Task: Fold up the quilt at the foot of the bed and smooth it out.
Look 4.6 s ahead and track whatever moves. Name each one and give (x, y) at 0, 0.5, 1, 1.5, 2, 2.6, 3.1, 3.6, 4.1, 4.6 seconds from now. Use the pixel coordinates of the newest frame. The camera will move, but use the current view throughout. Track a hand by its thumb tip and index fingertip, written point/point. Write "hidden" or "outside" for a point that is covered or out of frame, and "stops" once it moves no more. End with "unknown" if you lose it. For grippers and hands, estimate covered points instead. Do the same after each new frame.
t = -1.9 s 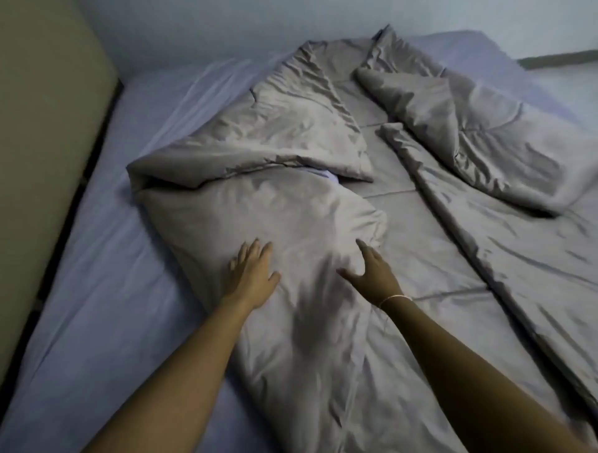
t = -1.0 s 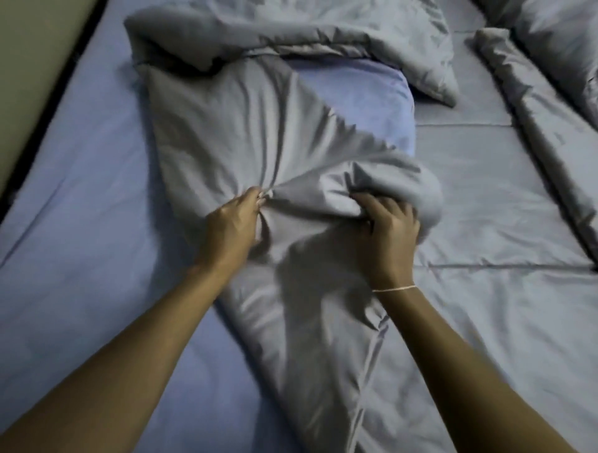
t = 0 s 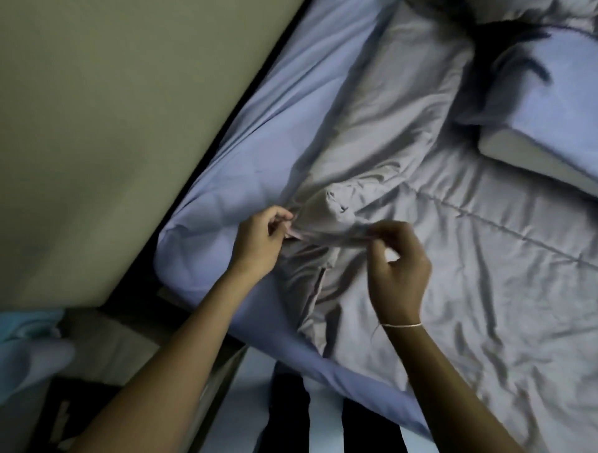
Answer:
grey satin quilt: (458, 224) (438, 226) (363, 202) (356, 204) (332, 204) (307, 192) (362, 212) (524, 213) stops
left hand: (285, 222)/(291, 219) (328, 239)/(310, 206) (157, 225)/(167, 206) (237, 266)/(217, 237) (233, 248)/(214, 214) (203, 251)/(187, 230) (208, 268)/(190, 246) (269, 291)/(252, 260) outside unknown
right hand: (378, 240)/(371, 228) (373, 165)/(342, 174) (280, 191)/(279, 181) (273, 256)/(273, 224) (264, 140)/(302, 141) (244, 243)/(247, 216) (283, 299)/(284, 270) (340, 328)/(350, 283) outside unknown

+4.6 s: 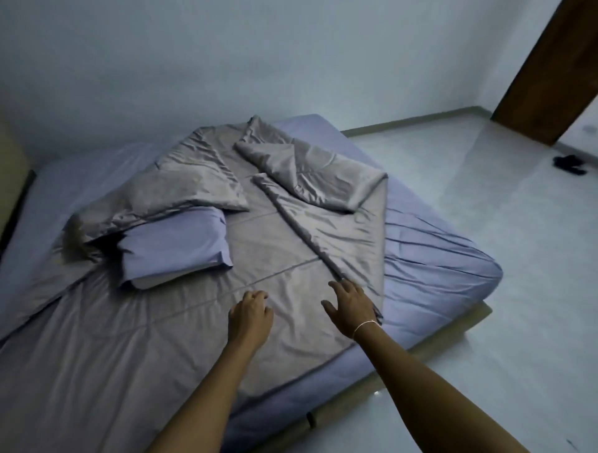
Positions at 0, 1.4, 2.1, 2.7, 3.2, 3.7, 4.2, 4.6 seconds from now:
grey satin quilt: (234, 271) (234, 271) (256, 274) (270, 284) (281, 286) (288, 293) (292, 289) (320, 270)
left hand: (266, 304)/(265, 294) (367, 234)/(356, 231) (341, 246)/(341, 246) (341, 231)/(325, 229) (353, 246)/(351, 244) (349, 253)/(325, 254) (362, 249)/(350, 241) (433, 232)/(426, 225)
right hand: (323, 300)/(331, 282) (391, 225)/(384, 216) (359, 230)/(358, 232) (372, 223)/(367, 216) (376, 237)/(374, 239) (369, 253)/(362, 237) (390, 236)/(382, 236) (459, 227)/(451, 226)

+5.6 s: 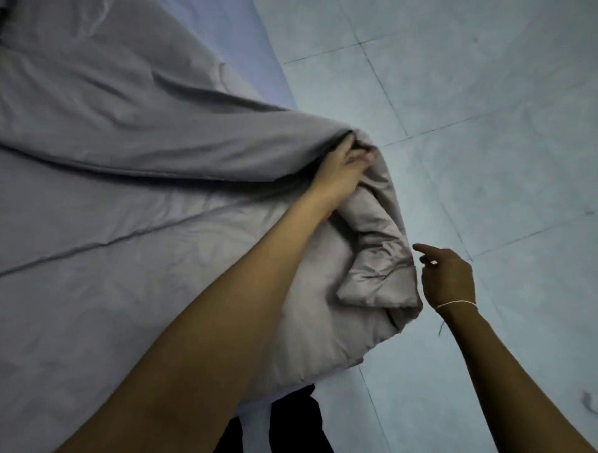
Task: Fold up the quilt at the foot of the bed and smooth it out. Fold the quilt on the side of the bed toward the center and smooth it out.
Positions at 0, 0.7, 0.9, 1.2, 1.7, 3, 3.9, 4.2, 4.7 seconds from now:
grey satin quilt: (168, 205) (197, 211) (198, 214) (198, 224) (189, 238) (24, 227) stops
left hand: (370, 160)/(362, 146) (280, 233)/(265, 208) (283, 239)/(268, 213) (281, 242)/(266, 219) (280, 252)/(266, 229) (267, 124)/(247, 87) outside outside outside
right hand: (430, 265)/(415, 244) (416, 288)/(433, 274) (355, 261)/(369, 242) (339, 260)/(352, 240) (351, 272)/(370, 261) (458, 96)/outside outside outside outside

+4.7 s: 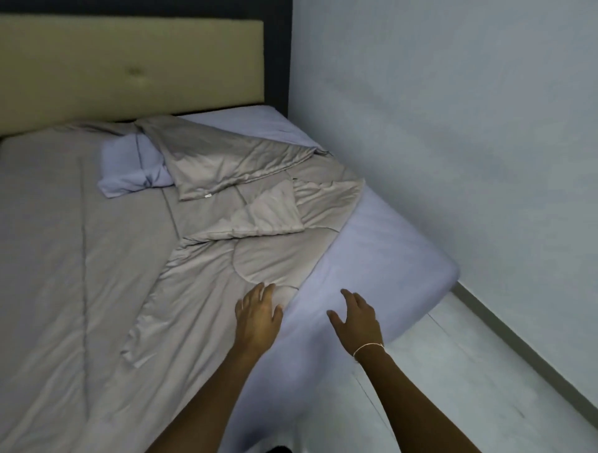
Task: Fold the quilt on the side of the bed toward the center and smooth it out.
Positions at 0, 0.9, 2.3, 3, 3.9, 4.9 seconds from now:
grey satin quilt: (149, 252) (149, 252) (228, 261) (250, 275) (315, 278) (322, 281)
left hand: (275, 307)/(268, 286) (282, 238)/(268, 229) (315, 256)/(308, 258) (370, 289)/(351, 277) (432, 295)/(421, 283) (429, 291)/(412, 280)
right hand: (329, 311)/(344, 290) (314, 225)/(313, 212) (317, 247)/(308, 226) (384, 268)/(375, 266) (461, 285)/(455, 276) (452, 278)/(450, 264)

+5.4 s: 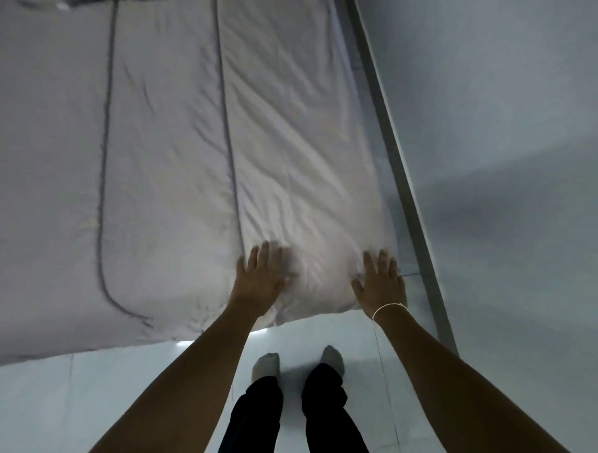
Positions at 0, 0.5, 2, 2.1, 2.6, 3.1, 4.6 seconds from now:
left hand: (284, 288)/(273, 258) (289, 180)/(280, 145) outside outside outside outside outside
right hand: (353, 277)/(368, 251) (369, 197)/(384, 164) outside outside outside outside outside

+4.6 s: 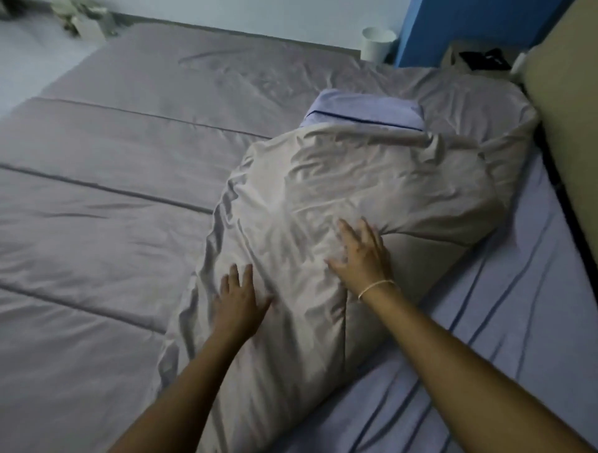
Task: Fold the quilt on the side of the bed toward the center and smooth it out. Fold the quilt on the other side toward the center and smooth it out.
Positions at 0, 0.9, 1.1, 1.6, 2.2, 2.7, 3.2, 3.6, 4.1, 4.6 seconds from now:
grey satin quilt: (243, 205) (248, 273) (255, 285) (272, 326) (351, 396) outside outside outside outside outside
left hand: (272, 293)/(247, 261) (270, 303)/(245, 274) (279, 312)/(241, 273) (307, 367)/(319, 340) (437, 442)/(446, 423) outside outside outside outside outside
right hand: (325, 259)/(339, 218) (396, 337)/(391, 322) (333, 314)/(354, 280) (370, 381)/(386, 357) outside outside outside outside outside outside

